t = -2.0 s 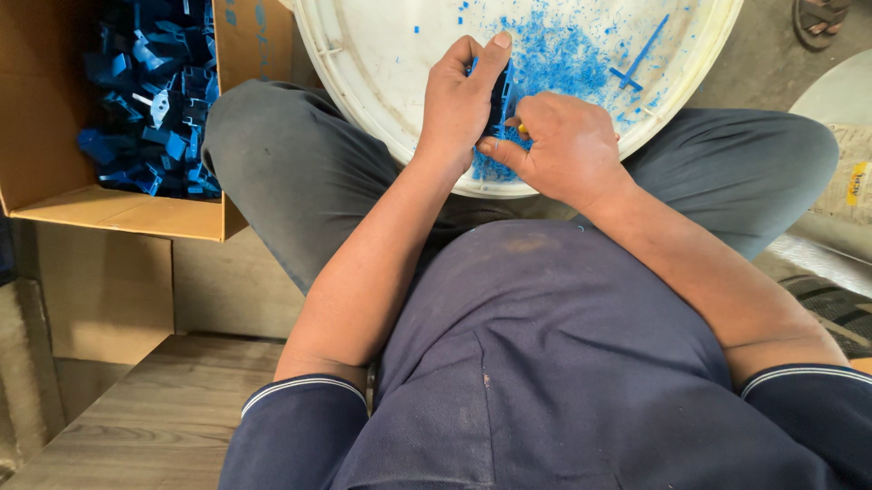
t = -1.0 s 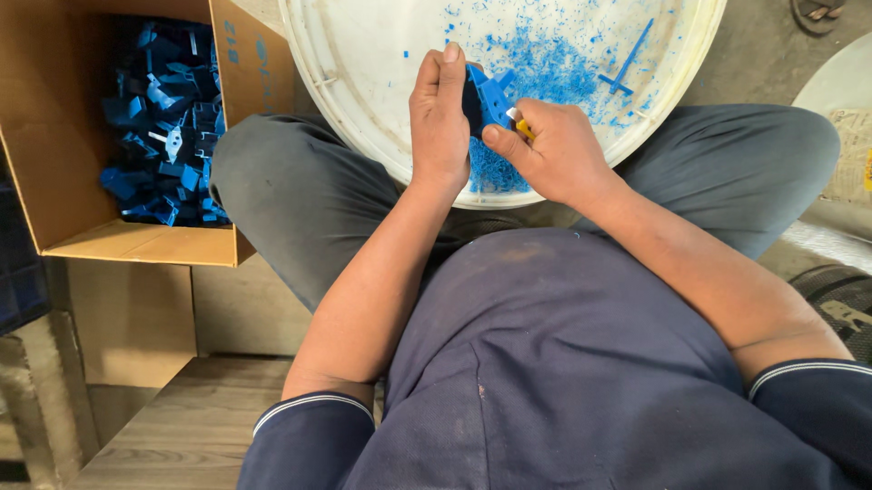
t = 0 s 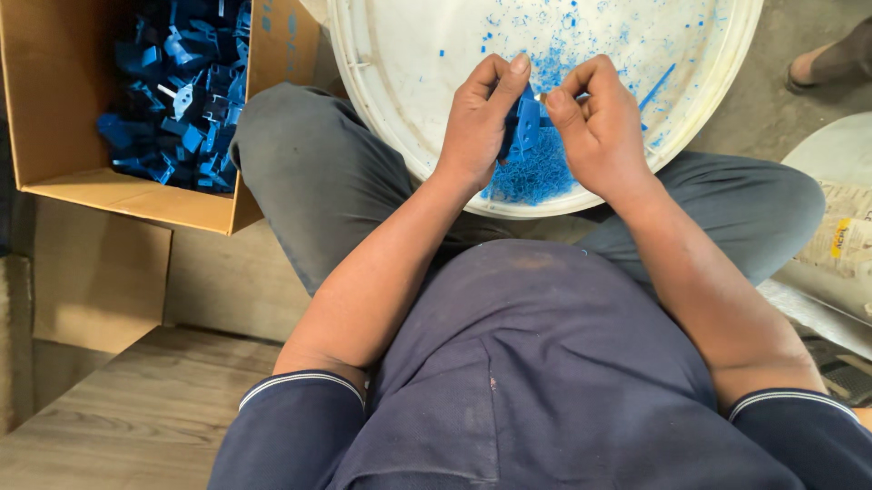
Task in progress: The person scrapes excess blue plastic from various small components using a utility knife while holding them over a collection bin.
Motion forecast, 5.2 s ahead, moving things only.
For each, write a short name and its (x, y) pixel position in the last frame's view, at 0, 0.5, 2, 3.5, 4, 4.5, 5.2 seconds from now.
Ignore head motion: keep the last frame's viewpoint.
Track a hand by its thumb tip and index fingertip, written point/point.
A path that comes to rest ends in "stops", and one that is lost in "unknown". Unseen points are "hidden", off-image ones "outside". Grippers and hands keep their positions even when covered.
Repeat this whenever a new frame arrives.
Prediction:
blue plastic component: (523, 125) (530, 135) (523, 120) (539, 85) (548, 74) stops
yellow utility knife: (572, 101) (579, 116) (557, 139) (570, 113) (576, 97) (573, 108) (599, 92)
left hand: (519, 63)/(512, 97) (537, 76)/(522, 109) (528, 70)/(513, 97) (545, 26)/(519, 60) (562, 8)/(532, 49) (564, 8)/(533, 46) (560, 6)/(539, 44)
right hand: (552, 92)/(572, 95) (556, 112)/(577, 114) (510, 163)/(549, 141) (525, 132)/(565, 119) (530, 121)/(570, 100) (528, 121)/(574, 126) (547, 123)/(584, 89)

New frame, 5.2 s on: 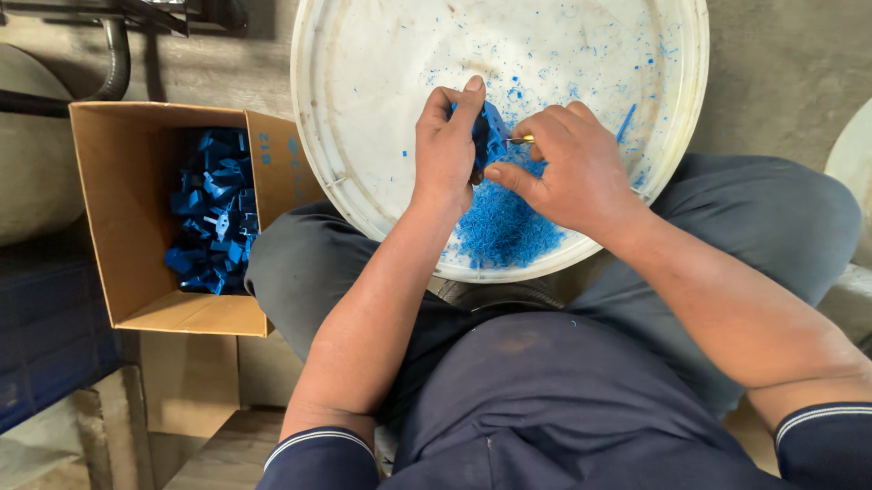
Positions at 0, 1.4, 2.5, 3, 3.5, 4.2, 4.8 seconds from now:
blue plastic component: (488, 133) (492, 134) (494, 145) (492, 139) (504, 162) (498, 112) (471, 101)
yellow utility knife: (531, 139) (536, 145) (529, 160) (525, 184) (554, 162) (548, 121) (521, 158)
left hand: (474, 78)/(469, 111) (492, 92)/(477, 114) (474, 79)/(478, 121) (467, 77)/(477, 112) (489, 112)/(487, 130) (499, 120)/(474, 115) (457, 70)/(449, 85)
right hand: (490, 177)/(520, 138) (499, 180)/(524, 143) (490, 188)/(540, 172) (485, 201)/(534, 203) (527, 180)/(536, 160) (536, 145)/(538, 107) (517, 176)/(507, 181)

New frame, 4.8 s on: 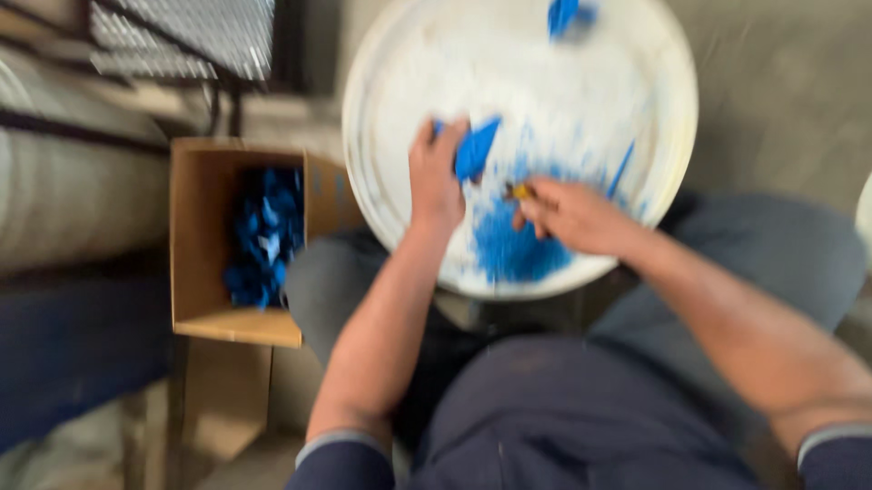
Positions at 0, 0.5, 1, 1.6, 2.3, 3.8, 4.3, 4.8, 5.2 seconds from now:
blue plastic component: (473, 147) (498, 183) (491, 195) (493, 195) (494, 195) (485, 187) stops
yellow utility knife: (526, 192) (519, 206) (534, 249) (514, 217) (518, 230) (518, 196) (520, 227) (509, 207) (511, 200)
left hand: (458, 124)/(455, 137) (490, 161)/(483, 166) (482, 174)/(474, 178) (483, 172)/(475, 179) (483, 174)/(473, 181) (477, 159)/(470, 173) (477, 166)/(468, 179) stops
right hand: (523, 207)/(517, 214) (514, 215)/(514, 208) (505, 234)/(492, 241) (506, 226)/(501, 218) (507, 238)/(501, 228) (520, 203)/(514, 207) (507, 218)/(496, 230) (511, 220)/(517, 215) (510, 211)/(513, 194)

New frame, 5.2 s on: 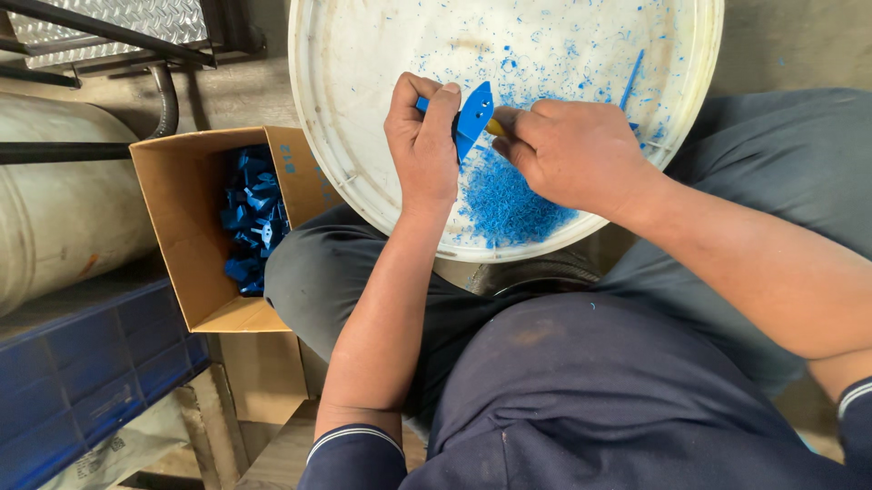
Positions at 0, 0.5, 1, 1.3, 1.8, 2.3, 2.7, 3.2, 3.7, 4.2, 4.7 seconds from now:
blue plastic component: (471, 117) (464, 113) (488, 95) (464, 97) (454, 106) (463, 123) (467, 127) (464, 127) (463, 120) (465, 124) (471, 122)
yellow utility knife: (499, 129) (521, 122) (553, 119) (539, 117) (513, 93) (506, 130) (508, 135) (502, 136) (501, 126) stops
left hand: (449, 85)/(442, 110) (442, 81)/(436, 107) (448, 86)/(468, 63) (503, 133)/(462, 60) (500, 145)/(465, 77) (492, 166)/(481, 98) (489, 167)/(483, 102) (492, 165)/(483, 104) (502, 149)/(480, 97) (504, 152)/(483, 99) (518, 140)/(485, 100)
right hand: (498, 144)/(500, 120) (516, 131)/(536, 139) (518, 103)/(532, 126) (521, 99)/(521, 130) (516, 109)/(510, 87) (508, 143)/(509, 121) (505, 152)/(514, 129) (504, 152)/(513, 128) (507, 137)/(511, 121) (506, 138)/(511, 118) (514, 138)/(511, 122)

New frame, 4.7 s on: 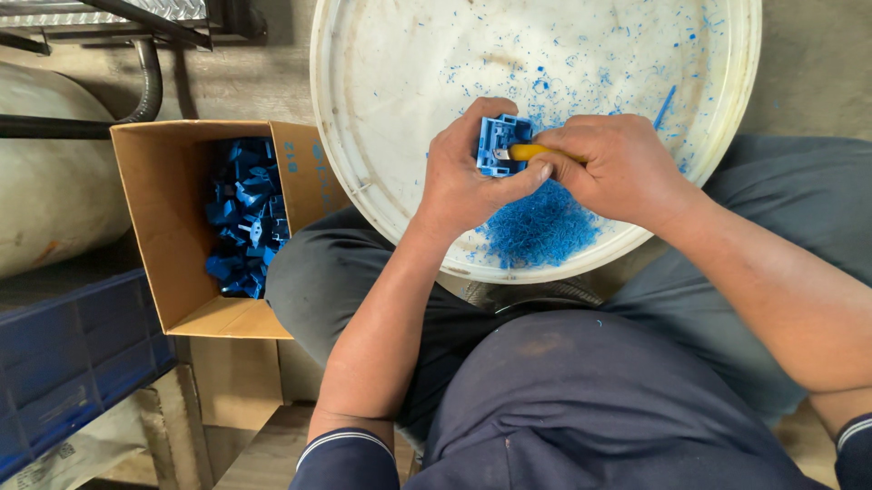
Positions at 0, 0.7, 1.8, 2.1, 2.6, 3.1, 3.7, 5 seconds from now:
yellow utility knife: (533, 152) (533, 144) (541, 147) (540, 147) (536, 146) (538, 136) (539, 144) (537, 144)
left hand: (549, 169)/(519, 126) (554, 160)/(515, 115) (537, 181)/(514, 114) (539, 180)/(517, 116) (538, 179)/(516, 118) (539, 168)/(514, 115) (523, 167)/(516, 120) (522, 170)/(520, 122)
right hand: (540, 164)/(537, 147) (545, 155)/(537, 143) (544, 160)/(543, 142) (542, 158)/(541, 140) (541, 158)/(541, 139) (541, 148)/(543, 130) (544, 144)/(546, 147) (543, 146)/(549, 149)

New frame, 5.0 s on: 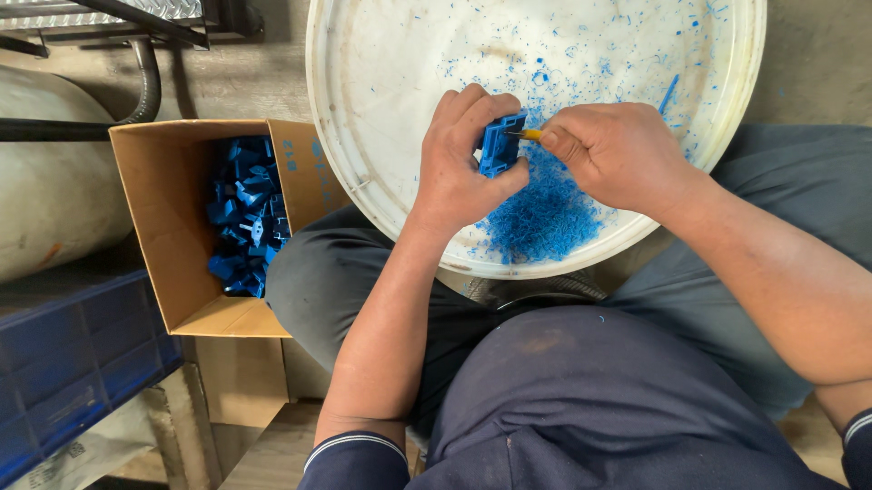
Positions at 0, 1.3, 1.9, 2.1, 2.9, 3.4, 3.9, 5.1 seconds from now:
left hand: (519, 161)/(516, 112) (546, 157)/(515, 109) (544, 156)/(513, 109) (542, 146)/(507, 102) (542, 160)/(510, 106) stops
right hand: (540, 136)/(547, 140) (540, 131)/(546, 143) (542, 141)/(535, 145) (539, 131)/(537, 142) (537, 134)/(537, 132) (536, 136)/(543, 142) (538, 141)/(542, 143) (539, 149)/(531, 123)

